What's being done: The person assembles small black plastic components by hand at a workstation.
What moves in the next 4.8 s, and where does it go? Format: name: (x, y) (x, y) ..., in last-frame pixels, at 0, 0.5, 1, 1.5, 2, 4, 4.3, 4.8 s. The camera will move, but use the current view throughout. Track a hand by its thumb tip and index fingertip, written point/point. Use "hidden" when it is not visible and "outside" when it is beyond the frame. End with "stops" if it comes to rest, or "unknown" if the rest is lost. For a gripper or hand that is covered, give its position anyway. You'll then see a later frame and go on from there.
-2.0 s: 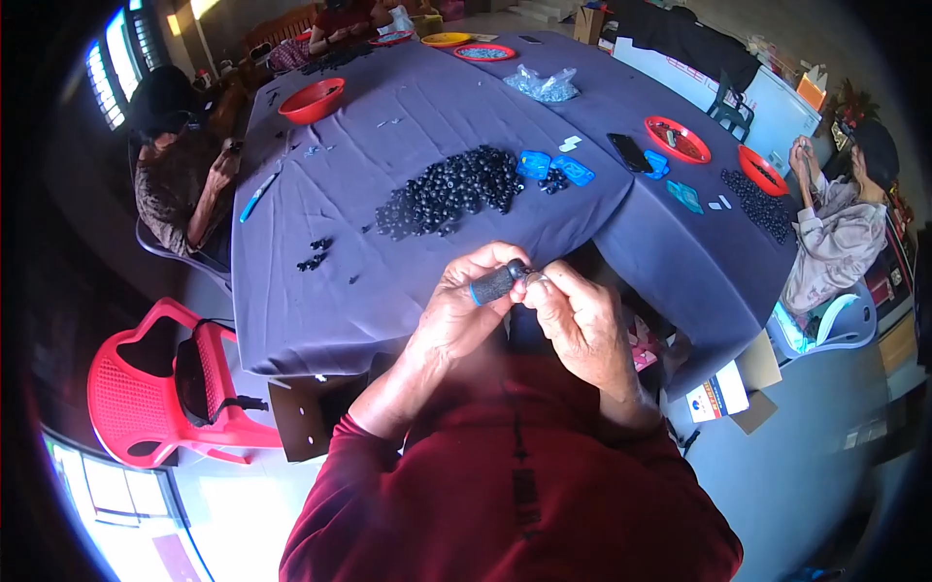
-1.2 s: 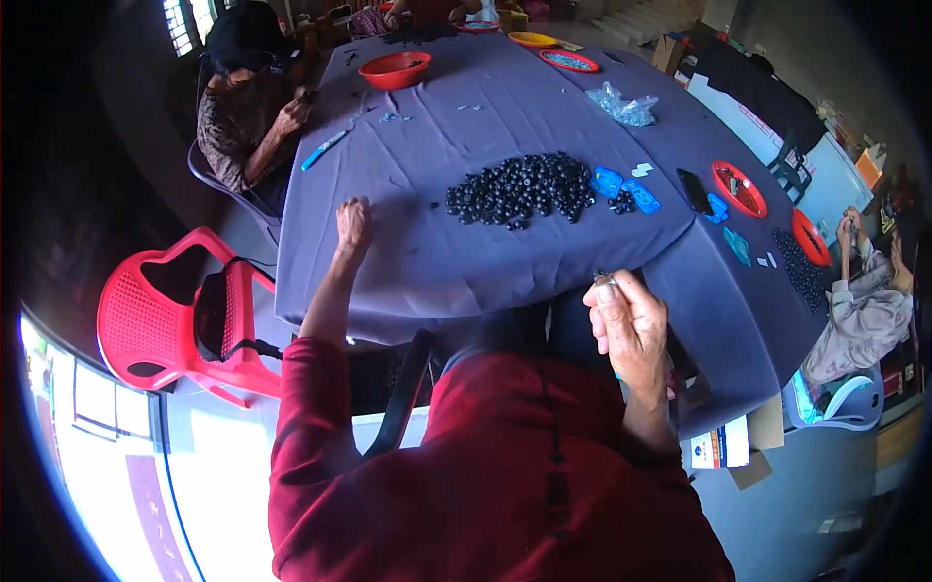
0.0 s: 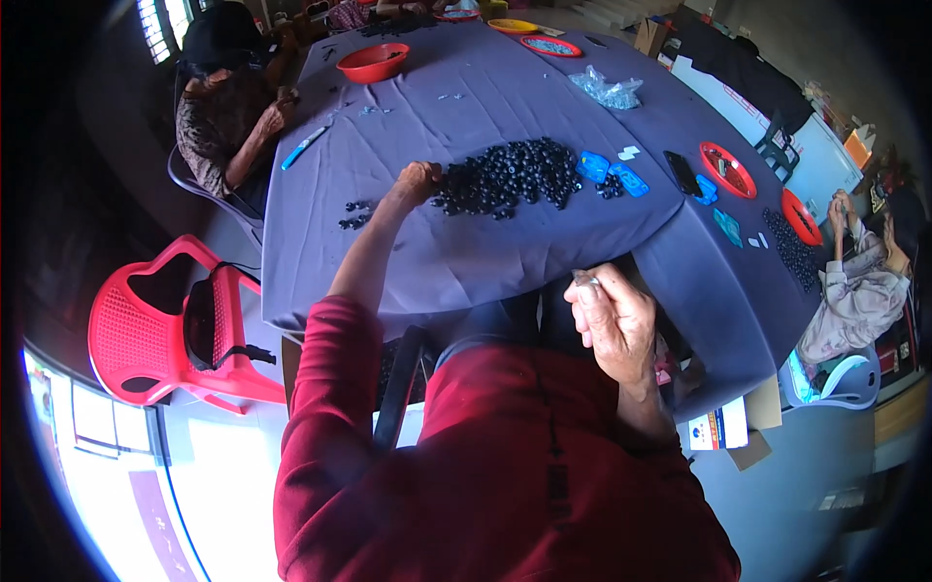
small utility knife with blue handle: (585, 282) (566, 275) (569, 254) (613, 253) (604, 256) (592, 290) hidden hidden
small black plastic cap: hidden hidden (454, 152) (576, 239) (584, 246) (579, 280) stops
left hand: (433, 178)/(437, 178) (428, 175)/(421, 169) (443, 149)/(455, 148) (564, 244)/(584, 227) (579, 253)/(587, 238) (570, 285)/(578, 271) stops
right hand: (587, 283)/(577, 296) (570, 284)/(562, 292) (572, 262)/(563, 279) (620, 257)/(601, 274) (613, 265)/(597, 283) (600, 299)/(581, 314) (601, 291)/(582, 308) (593, 295)/(585, 310)

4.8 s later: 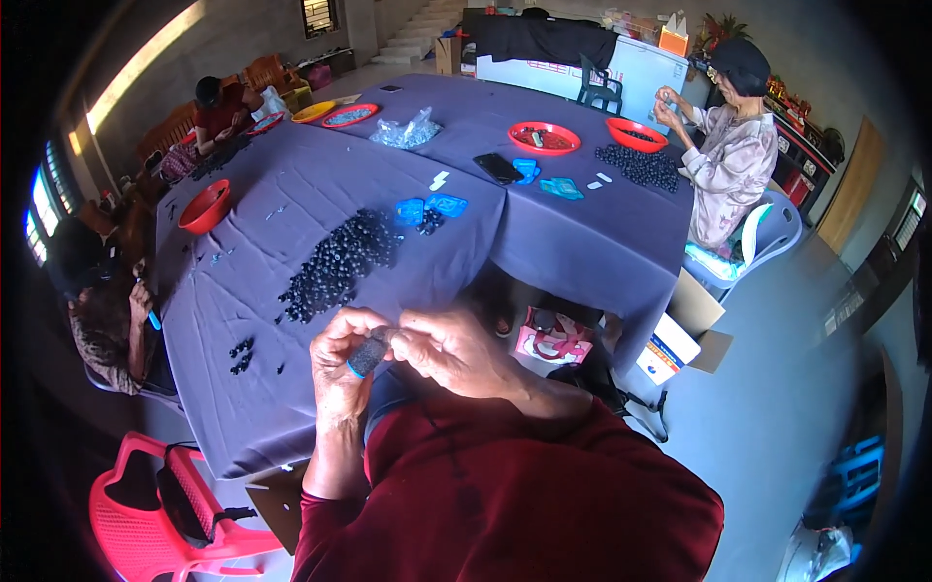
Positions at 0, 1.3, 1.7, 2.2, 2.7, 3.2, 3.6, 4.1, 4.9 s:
left hand: (380, 344)/(381, 329) (370, 334)/(381, 308) (371, 333)/(379, 311) (376, 333)/(387, 312) (381, 333)/(387, 315) (360, 342)/(385, 313) (359, 342)/(381, 313) (364, 339)/(377, 313) (355, 334)/(382, 314)
right hand: (396, 343)/(408, 355) (399, 321)/(405, 333) (403, 318)/(412, 336) (404, 320)/(413, 337) (403, 325)/(411, 340) (404, 324)/(410, 336) (405, 322)/(410, 337) (400, 328)/(412, 343) (407, 327)/(416, 345)

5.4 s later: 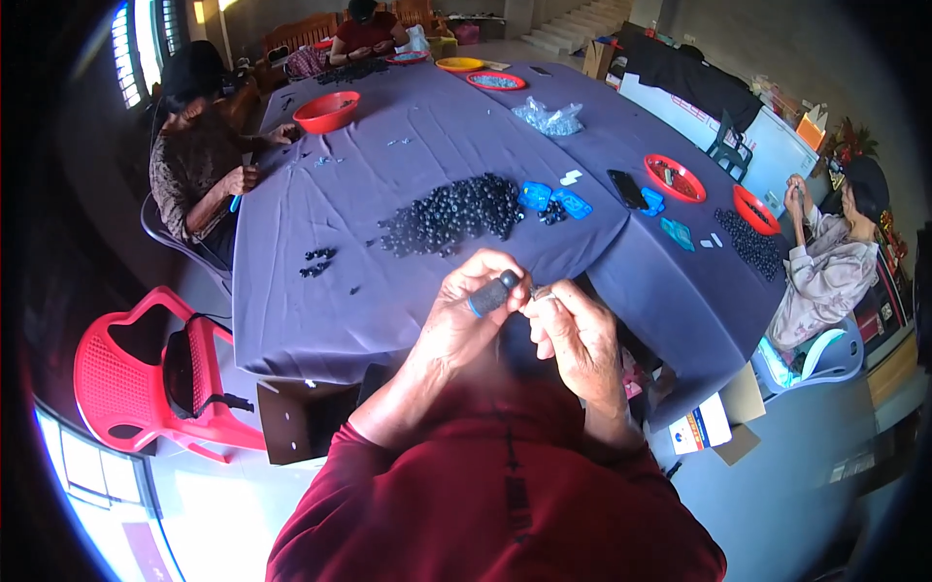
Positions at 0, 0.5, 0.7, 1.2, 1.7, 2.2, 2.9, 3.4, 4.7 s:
small black plastic cap: (508, 279) (522, 289) (526, 293) (529, 295) (522, 289) (522, 292) (507, 285) (503, 280) (513, 289)
left hand: (500, 285)/(513, 270) (511, 296)/(525, 279) (517, 302)/(529, 286) (517, 300)/(534, 290) (507, 305)/(524, 283) (513, 304)/(525, 282) (487, 294)/(519, 279) (466, 283)/(503, 265) (503, 295)/(518, 281)

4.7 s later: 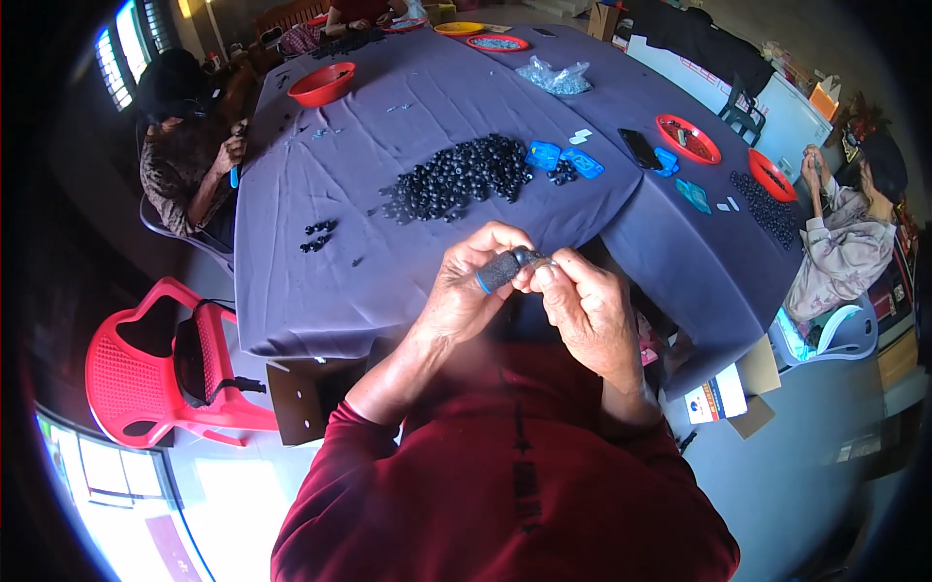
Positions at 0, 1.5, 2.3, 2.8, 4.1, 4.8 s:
small utility knife with blue handle: (540, 260) (578, 252) (561, 239) (536, 254) (539, 240) (559, 244)
small black plastic cap: (521, 256) (536, 256) (432, 208) hidden hidden hidden
small black plastic cap: hidden hidden hidden hidden (474, 223) (505, 240)
left hand: (510, 262)/(527, 247) (513, 264)/(540, 255) (422, 219)/(427, 210) (332, 221)/(327, 214) (455, 231)/(480, 205) (495, 246)/(508, 228)
right hand: (544, 271)/(538, 283) (551, 257)/(549, 253) (544, 243)/(542, 244) (540, 231)/(523, 251) (544, 252)/(532, 263) (566, 254)/(553, 264)

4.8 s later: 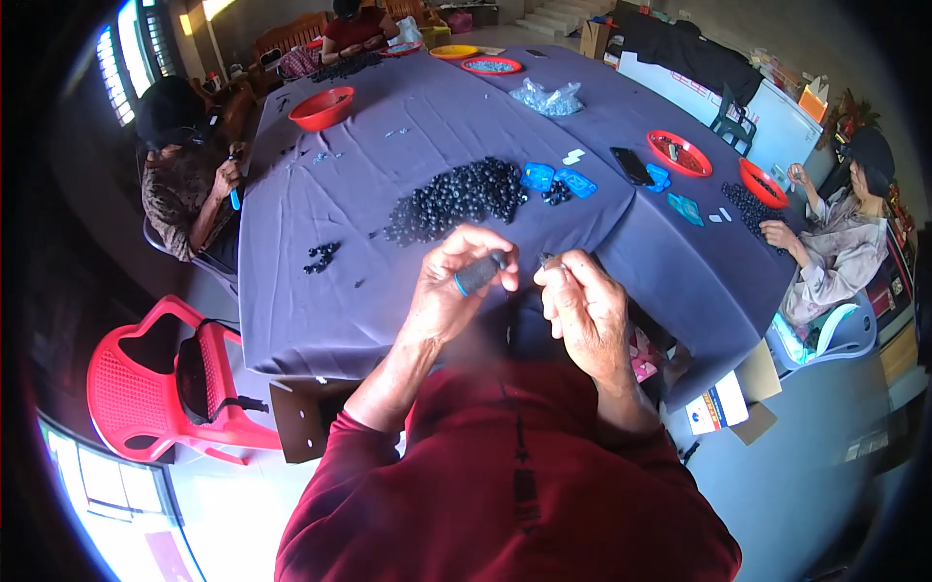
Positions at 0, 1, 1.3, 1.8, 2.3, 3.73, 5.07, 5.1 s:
small utility knife with blue handle: (550, 262) (528, 270) (529, 272) (530, 272) (529, 270) (529, 283) (531, 275) (530, 275)
small black plastic cap: (499, 259) (503, 264) (508, 267) (513, 271) (514, 270) (511, 274) (496, 265) (498, 265)
left hand: (489, 265)/(502, 248) (491, 274)/(510, 255) (502, 277)/(513, 256) (506, 282)/(518, 262) (505, 279)/(519, 261) (499, 286)/(518, 264) (471, 258)/(503, 243) (472, 262)/(503, 248)
right hand: (557, 270)/(546, 281) (536, 276)/(535, 292) (534, 279)/(532, 292) (533, 278)/(535, 290) (531, 279)/(535, 291) (534, 291)/(532, 298) (536, 283)/(534, 296) (535, 282)/(533, 295)

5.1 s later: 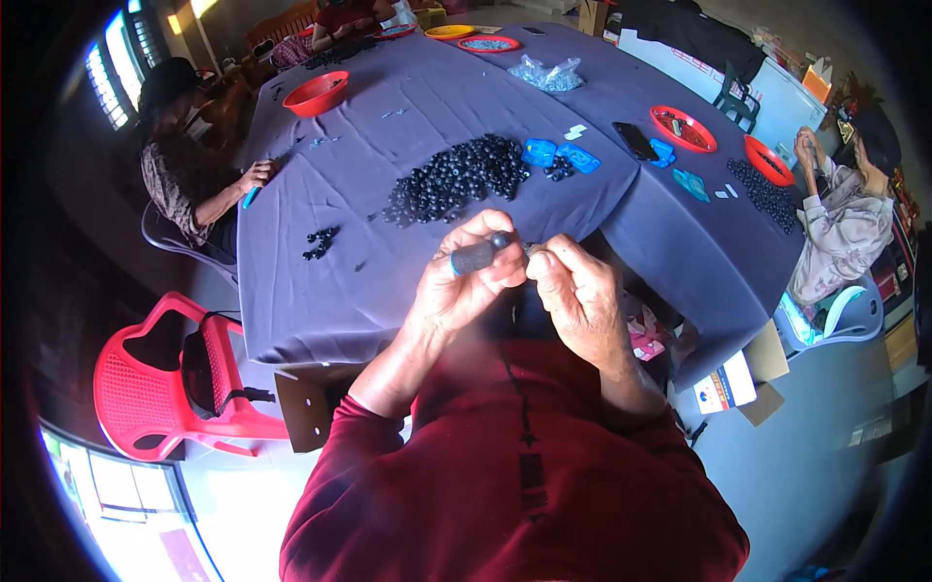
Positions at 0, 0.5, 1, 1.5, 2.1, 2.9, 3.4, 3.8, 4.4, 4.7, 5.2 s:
small black plastic cap: (501, 240) (512, 244) (515, 244) (507, 247) (479, 227) hidden hidden hidden hidden hidden hidden
small black plastic cap: hidden hidden hidden hidden hidden hidden hidden (467, 204) (502, 234) (502, 233) (518, 246)
left hand: (474, 237)/(506, 222) (483, 253)/(517, 235) (506, 260)/(517, 235) (480, 253)/(517, 240) (457, 225)/(467, 218) (354, 211)/(357, 206) (386, 203)/(381, 201) (457, 212)/(467, 200) (493, 246)/(502, 220) (500, 248)/(506, 225) (513, 258)/(523, 231)

